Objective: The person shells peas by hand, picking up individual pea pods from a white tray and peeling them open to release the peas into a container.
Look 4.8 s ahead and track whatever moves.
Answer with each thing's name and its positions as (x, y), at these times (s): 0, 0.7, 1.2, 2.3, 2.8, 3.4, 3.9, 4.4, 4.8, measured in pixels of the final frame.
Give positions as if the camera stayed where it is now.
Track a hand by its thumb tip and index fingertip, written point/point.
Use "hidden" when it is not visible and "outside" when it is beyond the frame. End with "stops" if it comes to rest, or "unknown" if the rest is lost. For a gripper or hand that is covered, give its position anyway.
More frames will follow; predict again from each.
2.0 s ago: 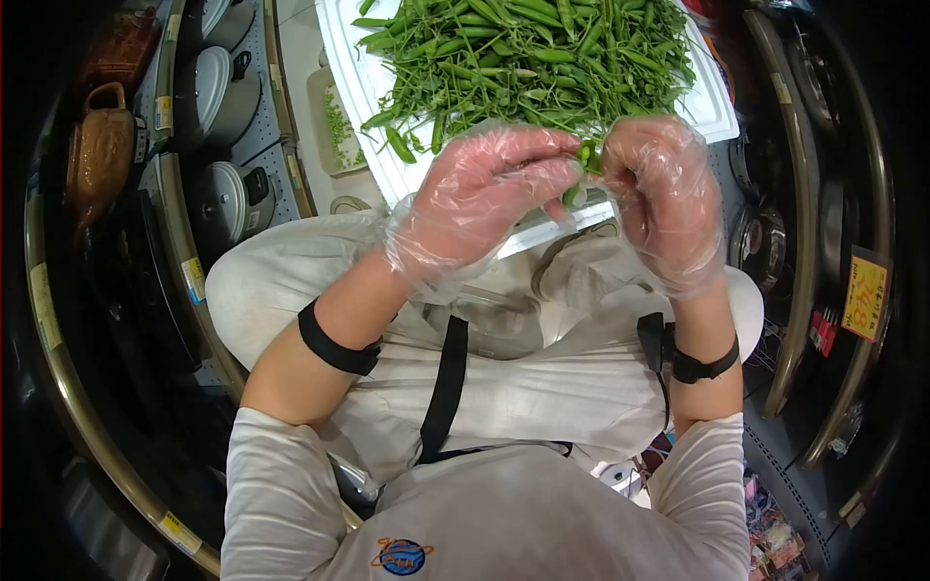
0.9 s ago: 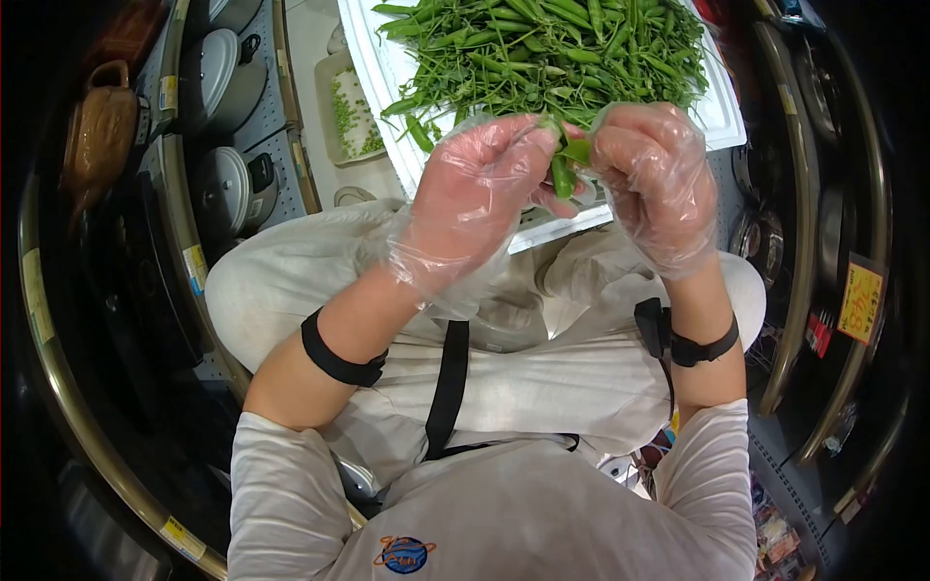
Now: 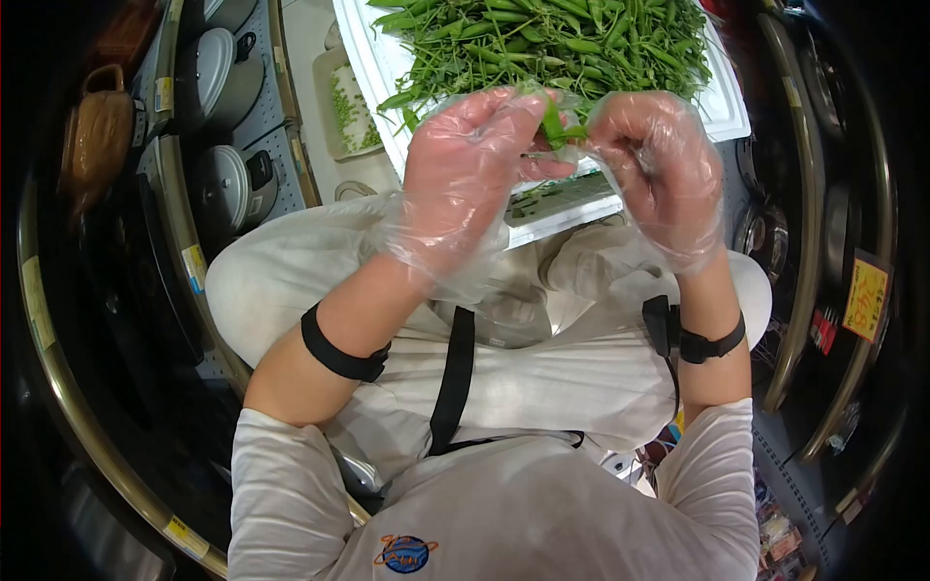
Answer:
green pea pod: (554, 126) (606, 125) (651, 159) (643, 168) (621, 152) (569, 129) (339, 117) (217, 106) (248, 103)
small bunch of green peas: hidden hidden hidden (639, 172) (615, 158) (561, 132) (339, 121) (217, 110) (250, 106)
left hand: (534, 97)/(552, 102) (587, 104)/(588, 106) (647, 153)/(634, 148) (632, 156)/(630, 155) (603, 139)/(601, 138) (537, 112)/(542, 114) (292, 127)/(324, 107) (182, 133)/(205, 104) (209, 118)/(236, 100)
right hand: (595, 146)/(605, 131) (650, 160)/(652, 149) (664, 177)/(668, 163) (662, 177)/(652, 161) (654, 166)/(635, 142) (651, 150)/(627, 119) (409, 89)/(421, 75) (321, 73)/(315, 60) (288, 47)/(290, 48)

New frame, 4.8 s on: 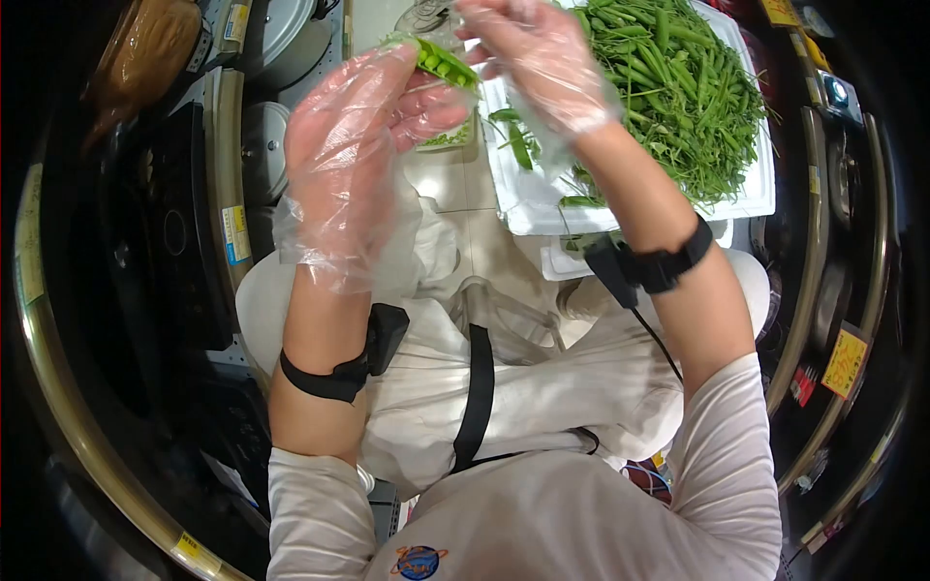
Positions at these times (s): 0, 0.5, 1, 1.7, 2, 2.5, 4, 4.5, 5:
green pea pod: (443, 64) (615, 167) (667, 187) (648, 201) (645, 200) (634, 198) (633, 195) (636, 200) (634, 191)
small bunch of green peas: (443, 68) (614, 169) (657, 185) (639, 197) (633, 192) (633, 191) (643, 179) (641, 179) (643, 158)
left hand: (390, 56)/(417, 52) (593, 132)/(594, 147) (649, 157)/(645, 168) (629, 202)/(638, 215) (630, 199)/(643, 206) (609, 204)/(598, 219) (645, 196)/(639, 178) (657, 203)/(656, 179) (642, 184)/(645, 167)
right hand: (466, 22)/(455, 23) (644, 181)/(640, 152) (677, 207)/(687, 164) (645, 214)/(653, 179) (642, 209)/(653, 173) (633, 229)/(651, 170) (640, 197)/(644, 175) (635, 194)/(647, 188) (632, 191)/(641, 183)

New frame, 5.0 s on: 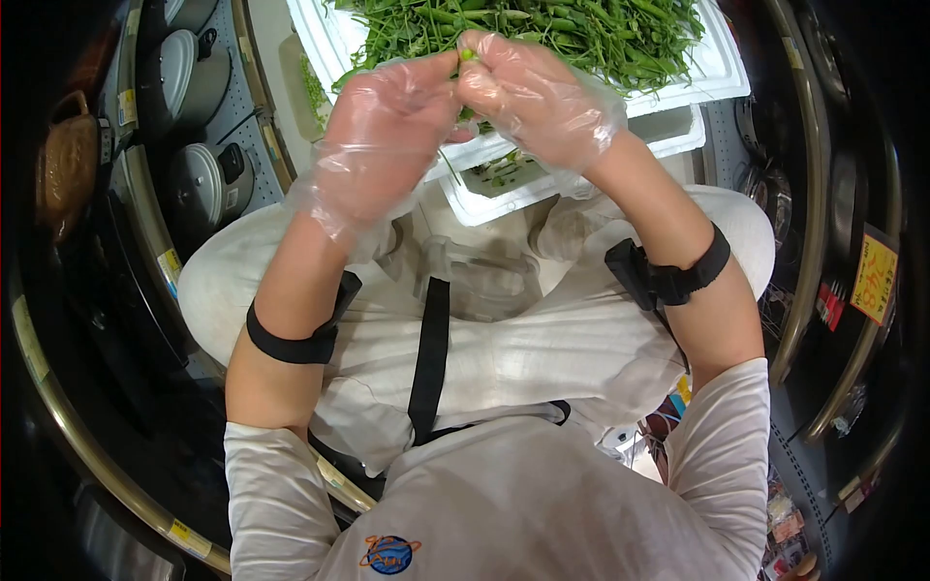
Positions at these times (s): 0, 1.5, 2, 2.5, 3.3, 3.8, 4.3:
green pea pod: (466, 99) (560, 97) (578, 92) hidden hidden hidden hidden
small bunch of green peas: (466, 55) (600, 45) (632, 59) (731, 101) (717, 79) hidden hidden
left hand: (458, 87)/(473, 65) (569, 69)/(566, 80) (573, 74)/(575, 68) (615, 140)/(618, 120) (568, 180)/(560, 180) (458, 238)/(464, 225) (449, 255)/(454, 243)
right hand: (464, 100)/(480, 85) (589, 57)/(569, 69) (620, 80)/(604, 81) (734, 96)/(722, 110) (721, 73)/(715, 94) (331, 50)/(327, 75) (281, 55)/(279, 67)

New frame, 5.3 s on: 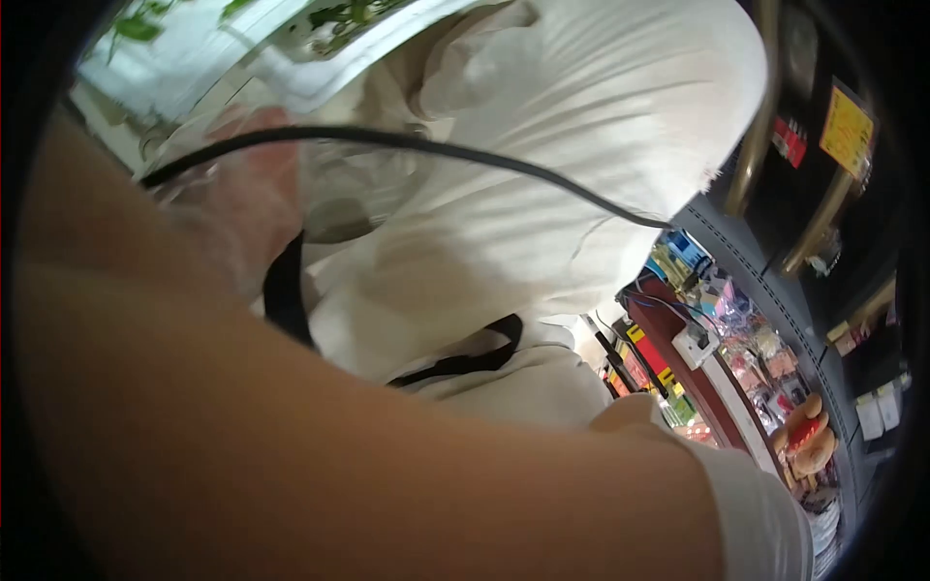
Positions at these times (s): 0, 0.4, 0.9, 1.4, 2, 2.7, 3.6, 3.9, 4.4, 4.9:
left hand: (509, 295)/(506, 286) (382, 225)/(379, 213) (308, 172)/(310, 146) (245, 79)/(222, 87) outside outside outside unknown
right hand: (279, 120)/(283, 108) (42, 248)/(39, 222) unknown

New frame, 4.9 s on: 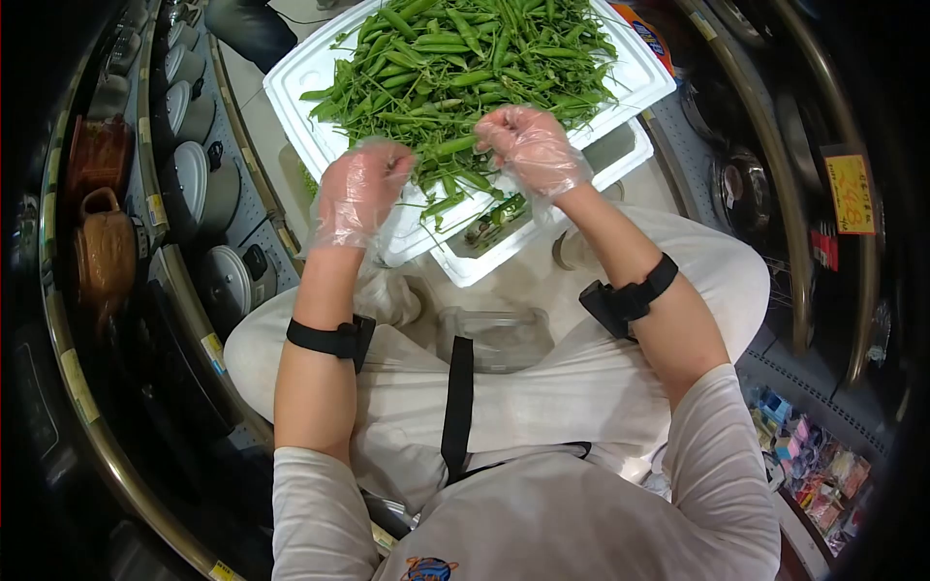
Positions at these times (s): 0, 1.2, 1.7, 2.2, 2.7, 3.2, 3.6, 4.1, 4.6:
green pea pod: (456, 145) (521, 100) (576, 78) (600, 79) (517, 155) (460, 180) (444, 214) (431, 222) hidden
thin green pea stem: hidden hidden hidden hidden (476, 111) (432, 138) (440, 187) (451, 257) (423, 286)
left hand: (411, 163)/(406, 157) (446, 142)/(464, 155) (544, 196)/(540, 199) (551, 201)/(537, 197) (511, 182)/(509, 145) (456, 191)/(452, 173) (442, 231)/(435, 224) (449, 227)/(442, 220) (432, 210)/(423, 206)
right hand: (478, 132)/(477, 134) (554, 90)/(550, 96) (605, 76)/(595, 85) (627, 79)/(620, 89) (534, 135)/(533, 151) (477, 157)/(472, 169) (460, 205)/(458, 204) (457, 207)/(460, 207) (447, 196)/(448, 199)

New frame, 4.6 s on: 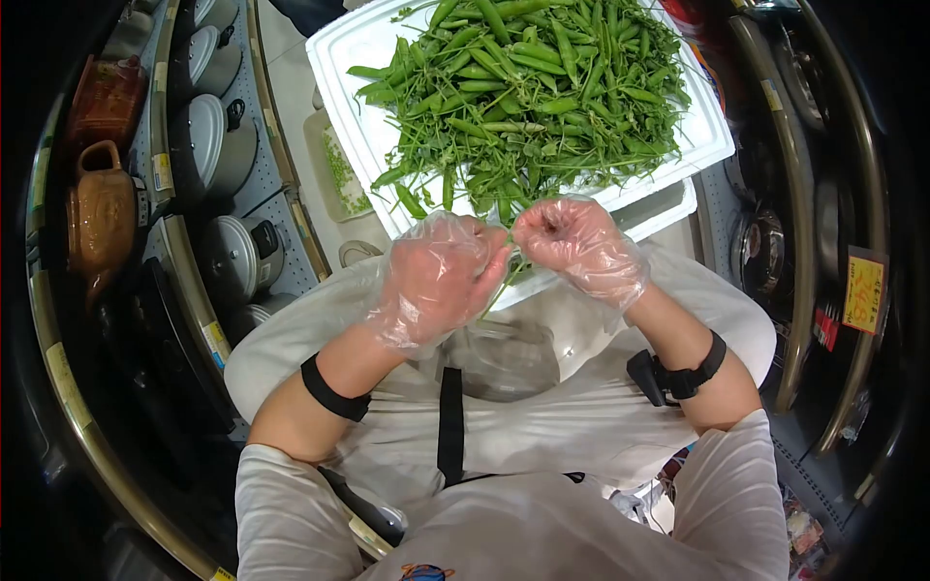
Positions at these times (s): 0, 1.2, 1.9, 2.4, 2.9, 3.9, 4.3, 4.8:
green pea pod: hidden (529, 250) (546, 244) (550, 234) (543, 229) (523, 234) (527, 221) (506, 200)
thin green pea stem: (478, 331) (582, 321) (593, 314) (598, 305) (573, 306) (519, 283) (531, 290) (534, 280)
left hand: (502, 254)/(493, 246) (542, 260)/(544, 250) (544, 258)/(545, 244) (542, 251)/(550, 223) (528, 249)/(527, 222) (515, 244)/(528, 226) (525, 232)/(529, 206) (492, 200)/(507, 183)
right hand: (518, 239)/(516, 239) (561, 250)/(543, 247) (571, 245)/(553, 249) (573, 230)/(557, 240) (564, 228)/(548, 240) (546, 240)/(542, 231) (555, 224)/(539, 220) (564, 220)/(548, 214)

